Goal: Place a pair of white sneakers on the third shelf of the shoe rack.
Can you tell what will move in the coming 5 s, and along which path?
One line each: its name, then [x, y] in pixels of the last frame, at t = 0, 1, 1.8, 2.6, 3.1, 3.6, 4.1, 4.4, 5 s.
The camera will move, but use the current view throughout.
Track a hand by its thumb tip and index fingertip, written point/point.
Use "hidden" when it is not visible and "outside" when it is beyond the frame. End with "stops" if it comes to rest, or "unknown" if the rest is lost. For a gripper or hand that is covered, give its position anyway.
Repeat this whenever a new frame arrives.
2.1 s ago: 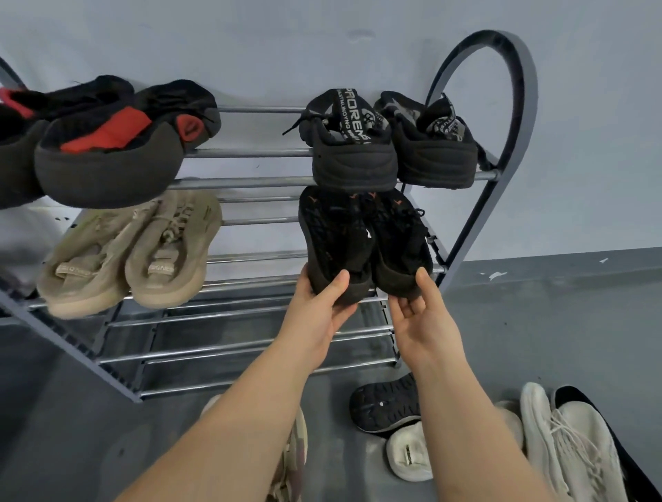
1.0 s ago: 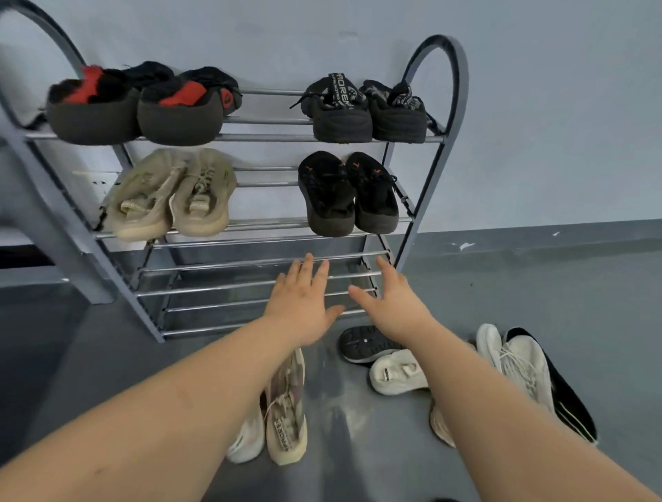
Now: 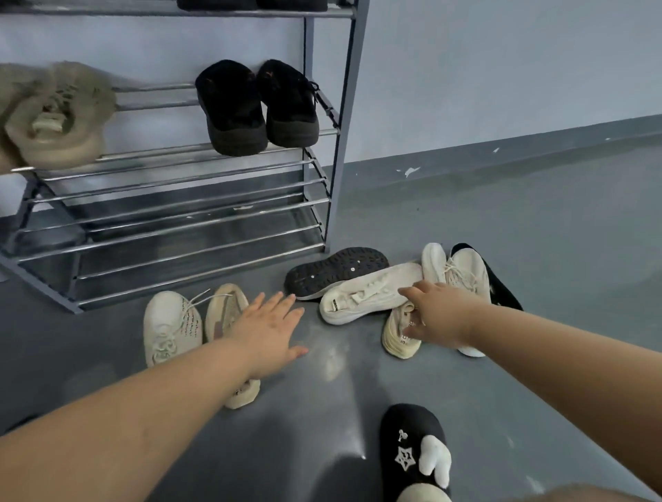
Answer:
white sneaker with lettered heel tab: [370, 292] [370, 290] [366, 309] [269, 329] [276, 331] [276, 335] [280, 322] stops
white sneaker with lettered heel tab: [434, 265] [434, 265] [434, 265] [434, 265] [434, 265] [434, 265] [434, 265] [434, 265] [436, 286]
left hand: [309, 341]/[305, 298] [341, 306]/[326, 291] [328, 316]/[327, 318] [273, 365]/[267, 360] [290, 377]/[262, 352] [289, 373]/[273, 345] [362, 335]/[355, 305] [405, 327]/[398, 307] [441, 313]/[423, 306]
right hand: [398, 326]/[398, 284] [381, 293]/[385, 268] [355, 284]/[367, 285] [265, 333]/[275, 325] [271, 338]/[280, 336] [300, 375]/[311, 337] [431, 344]/[435, 311] [441, 341]/[450, 325] [456, 331]/[459, 317]

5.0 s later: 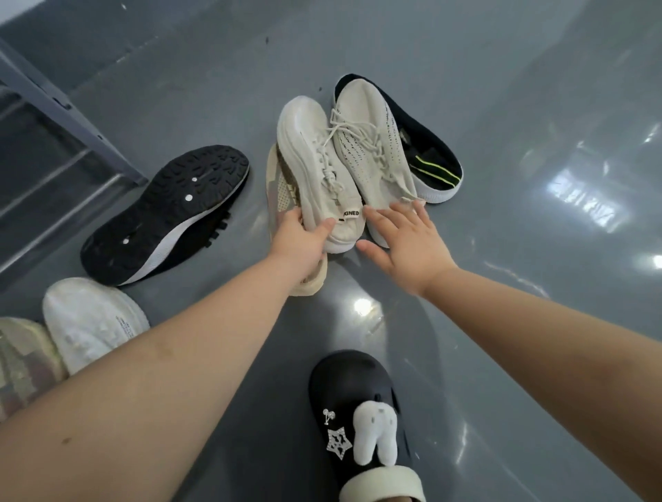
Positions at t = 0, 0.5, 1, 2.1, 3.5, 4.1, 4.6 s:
white sneaker with lettered heel tab: [95, 326] [95, 326] [95, 326] [127, 353] hidden outside outside
white sneaker with lettered heel tab: [319, 173] [251, 213] [195, 352] [18, 413] hidden hidden hidden
left hand: [336, 215]/[313, 210] [251, 277]/[250, 256] [206, 426]/[210, 394] [60, 483]/[73, 447] unknown
right hand: [361, 241]/[367, 205] [265, 268]/[282, 218] [211, 443]/[225, 361] [127, 429]/[181, 371] unknown

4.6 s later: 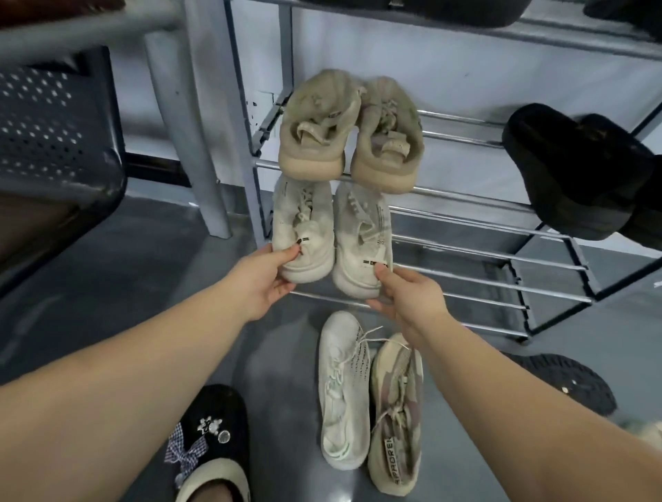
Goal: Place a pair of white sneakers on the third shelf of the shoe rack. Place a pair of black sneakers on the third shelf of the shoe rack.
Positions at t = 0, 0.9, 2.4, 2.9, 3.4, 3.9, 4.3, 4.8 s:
left hand: [301, 247]/[299, 241] [284, 230]/[285, 228] [596, 359]/[577, 283] outside outside outside outside outside
right hand: [373, 267]/[371, 269] [370, 248]/[379, 248] [613, 370]/[654, 299] outside outside outside outside outside

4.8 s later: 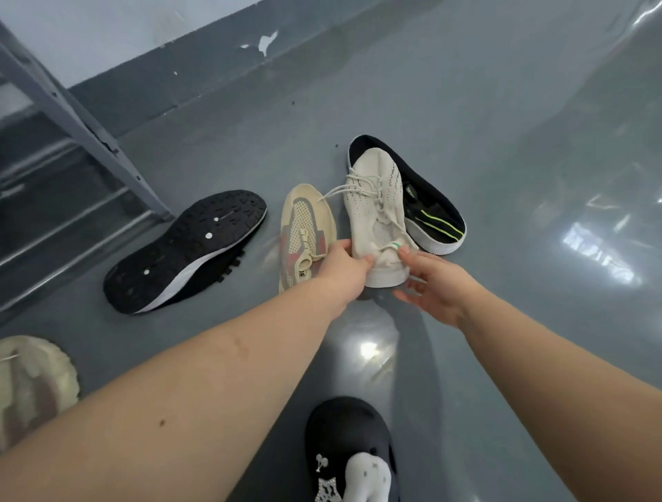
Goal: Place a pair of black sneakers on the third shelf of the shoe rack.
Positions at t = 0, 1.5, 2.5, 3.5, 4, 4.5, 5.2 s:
white knit sneaker with green accents: [378, 217] [117, 441] [125, 420] stops
black sneaker with green stripes: [185, 252] [185, 252] [190, 247] [254, 286] [238, 301] [238, 333] [211, 343]
left hand: [371, 254]/[353, 242] [110, 477]/[103, 434] [139, 289]/[111, 261] [225, 369]/[215, 338] [208, 354]/[221, 350] [232, 386]/[234, 377] [212, 378]/[214, 367]
right hand: [394, 252]/[389, 254] [164, 470]/[196, 421] [156, 268]/[204, 262] [230, 317]/[266, 313] [246, 342]/[240, 331] [256, 375]/[260, 357] [244, 380]/[235, 371]

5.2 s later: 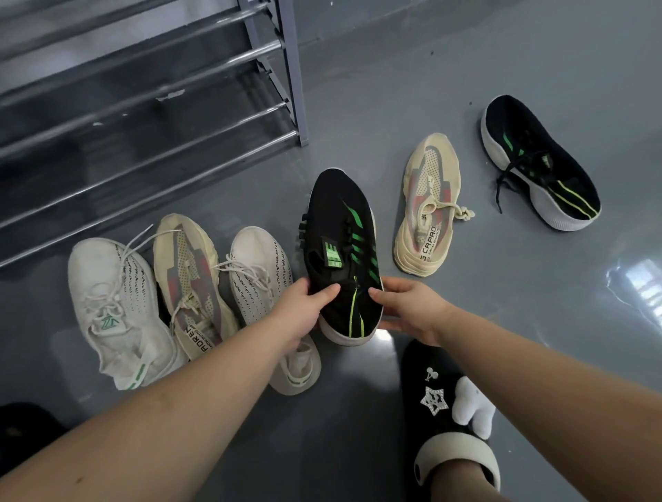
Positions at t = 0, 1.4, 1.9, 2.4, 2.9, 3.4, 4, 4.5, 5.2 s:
black sneaker with green stripes: [341, 256] [352, 253] [352, 253] [352, 253] [352, 253] [352, 253] [332, 267] [329, 268] [307, 223]
black sneaker with green stripes: [540, 162] [540, 162] [540, 162] [523, 164] [455, 155] [277, 234] [258, 260] [262, 260] [173, 252]
left hand: [342, 283]/[336, 278] [460, 237]/[459, 197] [543, 234]/[529, 202] [524, 199]/[515, 198] [437, 209]/[427, 186] [274, 300]/[268, 271] [267, 327]/[260, 304] [276, 325]/[261, 305] [207, 341]/[197, 305]
right hand: [366, 294]/[357, 285] [508, 235]/[525, 222] [571, 223]/[619, 211] [546, 203]/[543, 213] [453, 218]/[448, 216] [292, 303]/[296, 289] [338, 304]/[374, 289] [328, 324]/[345, 317] [346, 281]/[330, 255]

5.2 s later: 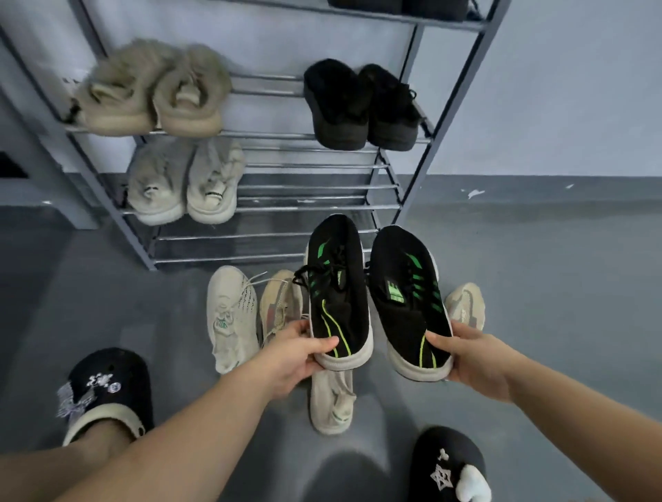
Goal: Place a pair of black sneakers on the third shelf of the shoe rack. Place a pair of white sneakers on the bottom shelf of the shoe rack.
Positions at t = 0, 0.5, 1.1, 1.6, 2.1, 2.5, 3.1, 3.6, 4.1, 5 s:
black sneaker with green stripes: [411, 302] [378, 226] [363, 197] [363, 191] [364, 190] [361, 182] stops
black sneaker with green stripes: [338, 292] [315, 225] [315, 189] [320, 187] [320, 189] [317, 181] stops
white knit sneaker with green accents: [233, 318] [233, 318] [233, 318] [233, 318] [233, 318] [233, 318] [233, 318] [233, 318] [233, 322] [260, 309]
left hand: [337, 345]/[334, 325] [315, 267]/[312, 255] [310, 210]/[313, 206] [318, 205]/[316, 199] [319, 203]/[312, 191] [325, 242]/[299, 209] [313, 397]/[302, 351] [260, 391]/[243, 363] [222, 346]/[211, 361] [233, 329]/[239, 335]
right hand: [424, 339]/[413, 325] [386, 244]/[375, 249] [368, 202]/[362, 204] [371, 186]/[368, 192] [368, 187]/[381, 190] [355, 228]/[382, 188] [368, 382]/[369, 323] [326, 389]/[333, 335] [231, 361]/[254, 333] [249, 337]/[262, 331]

